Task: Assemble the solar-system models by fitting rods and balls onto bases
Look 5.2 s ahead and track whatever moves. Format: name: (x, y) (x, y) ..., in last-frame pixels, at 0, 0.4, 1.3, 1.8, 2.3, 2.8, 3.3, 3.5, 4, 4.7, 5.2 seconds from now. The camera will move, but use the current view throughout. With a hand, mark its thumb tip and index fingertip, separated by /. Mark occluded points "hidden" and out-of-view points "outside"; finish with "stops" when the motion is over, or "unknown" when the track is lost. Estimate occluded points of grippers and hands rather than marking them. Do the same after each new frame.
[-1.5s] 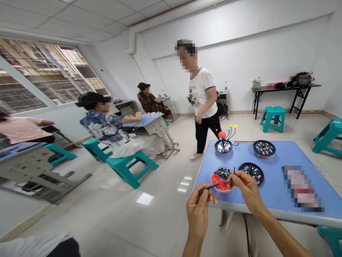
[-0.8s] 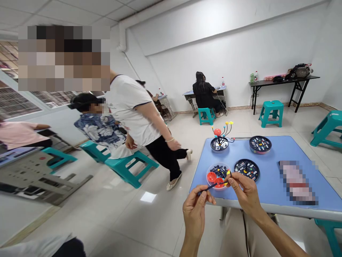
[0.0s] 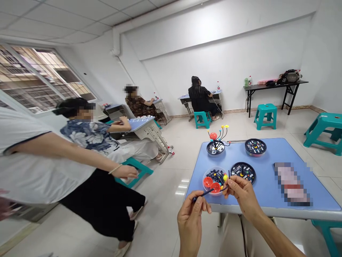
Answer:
straight black sleeve rod: (203, 194) (209, 188) (222, 204) (217, 204) (214, 204) (213, 202) (210, 199) (209, 198) (231, 210) (232, 197) (220, 192)
thin curved black rod: (227, 186) (230, 184) (237, 195) (243, 191) (240, 196) (241, 194) (240, 192) (239, 193) (230, 198) (229, 187) (238, 183)
left hand: (201, 198)/(202, 194) (202, 196)/(207, 189) (221, 207)/(222, 201) (213, 209)/(215, 205) (209, 207)/(210, 203) (208, 205)/(210, 200) (206, 201)/(206, 198) (204, 201)/(204, 197) (229, 199)/(231, 198) (227, 190)/(228, 195) (217, 193)/(217, 189)
right hand: (228, 180)/(225, 187) (231, 178)/(230, 186) (236, 193)/(234, 198) (241, 190)/(239, 194) (240, 194)/(239, 203) (241, 190)/(241, 200) (241, 185)/(240, 194) (240, 185)/(240, 195) (236, 199)/(242, 207) (230, 189)/(226, 193) (238, 183)/(234, 185)

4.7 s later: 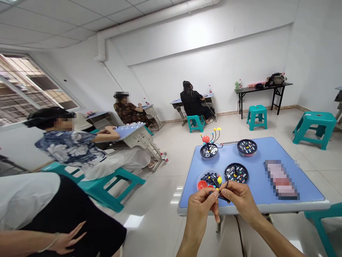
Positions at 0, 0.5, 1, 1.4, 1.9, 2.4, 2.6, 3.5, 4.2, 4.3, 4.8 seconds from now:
straight black sleeve rod: (224, 198) (212, 194) (208, 194) (208, 196) (212, 197) (212, 197) (213, 195) (216, 194) (233, 186) (238, 175) (237, 163)
thin curved black rod: (221, 188) (230, 183) (228, 186) (228, 187) (229, 186) (231, 186) (232, 186) (233, 185) (246, 176) (251, 167) (245, 155)
left hand: (218, 191)/(220, 196) (208, 195)/(210, 191) (203, 199)/(205, 194) (204, 200)/(206, 194) (209, 202)/(211, 192) (208, 203)/(211, 196) (210, 202)/(212, 195) (211, 199)/(212, 194) (234, 189)/(235, 186) (240, 179)/(239, 173) (236, 165)/(238, 163)
right hand: (221, 190)/(218, 195) (229, 183)/(226, 186) (228, 187)/(224, 187) (227, 187)/(223, 188) (231, 186)/(228, 187) (230, 187)/(227, 189) (230, 186)/(227, 189) (229, 185)/(228, 193) (242, 180)/(240, 181) (244, 171)/(244, 171) (240, 156)/(241, 157)

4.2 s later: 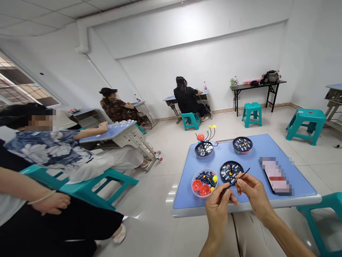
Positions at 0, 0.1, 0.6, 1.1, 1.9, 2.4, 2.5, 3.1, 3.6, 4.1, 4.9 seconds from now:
straight black sleeve rod: (229, 186) (234, 174) (233, 161) (233, 162) (239, 168) stops
thin curved black rod: (242, 175) (247, 165) (241, 153) (241, 154) (244, 159) stops
straight black sleeve rod: hidden hidden hidden hidden hidden hidden hidden (205, 171) (205, 167) (213, 168) (202, 182)
left hand: (230, 189)/(231, 185) (236, 177)/(235, 172) (232, 163)/(234, 161) (232, 165)/(234, 163) (232, 174)/(232, 168) (198, 191)/(201, 186) (191, 192)/(195, 188) (191, 180)/(195, 177) (195, 175)/(200, 173) (195, 175)/(201, 178) (199, 188)/(201, 191)
right hand: (238, 179)/(236, 179) (240, 169)/(240, 169) (236, 155)/(237, 155) (236, 156)/(236, 156) (239, 164)/(242, 164) (212, 176)/(212, 181) (210, 177)/(210, 182) (206, 173)/(207, 178) (203, 167)/(204, 171) (210, 167)/(210, 167) (197, 183)/(198, 186)

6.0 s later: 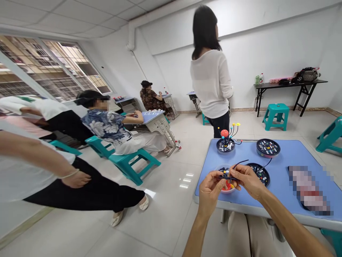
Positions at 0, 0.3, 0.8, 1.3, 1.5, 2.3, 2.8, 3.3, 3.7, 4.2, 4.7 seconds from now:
straight black sleeve rod: (226, 178) (223, 179) (217, 196) (241, 208) (244, 205) (249, 193) (253, 192) (254, 191) (252, 190) (243, 190) (238, 187)
thin curved black rod: (239, 163) (240, 162) (243, 167) (241, 201) (242, 200) (246, 190) (256, 187) (266, 183) (264, 182) (267, 177) (269, 179)
left hand: (225, 179)/(223, 176) (221, 181)/(219, 180) (210, 197)/(210, 190) (236, 195)/(240, 196) (236, 194)/(239, 194) (246, 193)/(247, 189) (246, 191)/(248, 187) (253, 192)/(253, 186) (251, 190)/(250, 184) (237, 194)/(234, 188) (232, 190)/(232, 186)
right hand: (230, 170)/(230, 177) (232, 168)/(230, 176) (236, 175)/(238, 183) (249, 221)/(250, 231) (249, 212)/(247, 220) (260, 188)/(251, 189) (259, 185)/(253, 188) (257, 185)/(255, 188) (258, 183)/(257, 186) (267, 179)/(263, 183) (266, 179)/(262, 183)

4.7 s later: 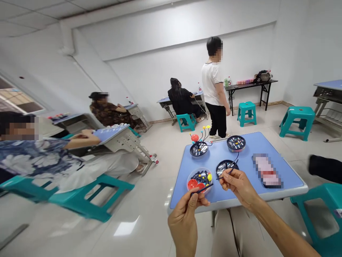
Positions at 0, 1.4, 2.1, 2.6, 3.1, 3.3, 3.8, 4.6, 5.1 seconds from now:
straight black sleeve rod: (203, 189) (207, 201) (210, 195) (212, 193) (213, 194) (215, 194) (219, 189) (228, 162) (231, 166)
thin curved black rod: (227, 173) (235, 181) (236, 181) (235, 179) (235, 181) (233, 182) (239, 177) (241, 166) (244, 168)
left hand: (196, 194)/(198, 190) (199, 197)/(202, 192) (206, 201)/(208, 194) (206, 200)/(208, 194) (209, 200)/(211, 194) (208, 199)/(210, 194) (217, 191)/(218, 187) (225, 162)/(229, 159) (225, 162)/(230, 162)
right hand: (223, 174)/(223, 178) (229, 183)/(230, 188) (230, 181)/(231, 188) (231, 179)/(231, 185) (230, 180)/(231, 187) (228, 180)/(231, 188) (232, 176)/(234, 182) (235, 166)/(235, 167) (235, 169)/(233, 168)

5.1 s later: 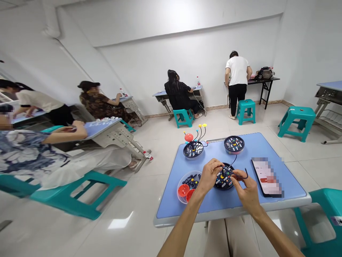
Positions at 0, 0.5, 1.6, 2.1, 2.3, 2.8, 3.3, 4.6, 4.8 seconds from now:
thin curved black rod: (243, 177) (243, 191) hidden (240, 190) stops
straight black sleeve rod: hidden hidden hidden hidden hidden hidden (192, 173) (179, 184) (175, 184)
left hand: (222, 167)/(228, 168) (224, 168)/(229, 170) (222, 170)/(223, 171) (216, 168)/(220, 162) (193, 171)/(197, 169) (186, 192)/(187, 187) (182, 186)/(187, 181) (175, 183)/(177, 181) (175, 183)/(177, 182)
right hand: (233, 177)/(231, 176) (232, 181)/(228, 181) (230, 188)/(225, 181) (257, 178)/(235, 171) (252, 174)/(239, 169) (190, 181)/(191, 184) (192, 173)/(191, 176) (194, 184)/(192, 187) (193, 180)/(191, 184)

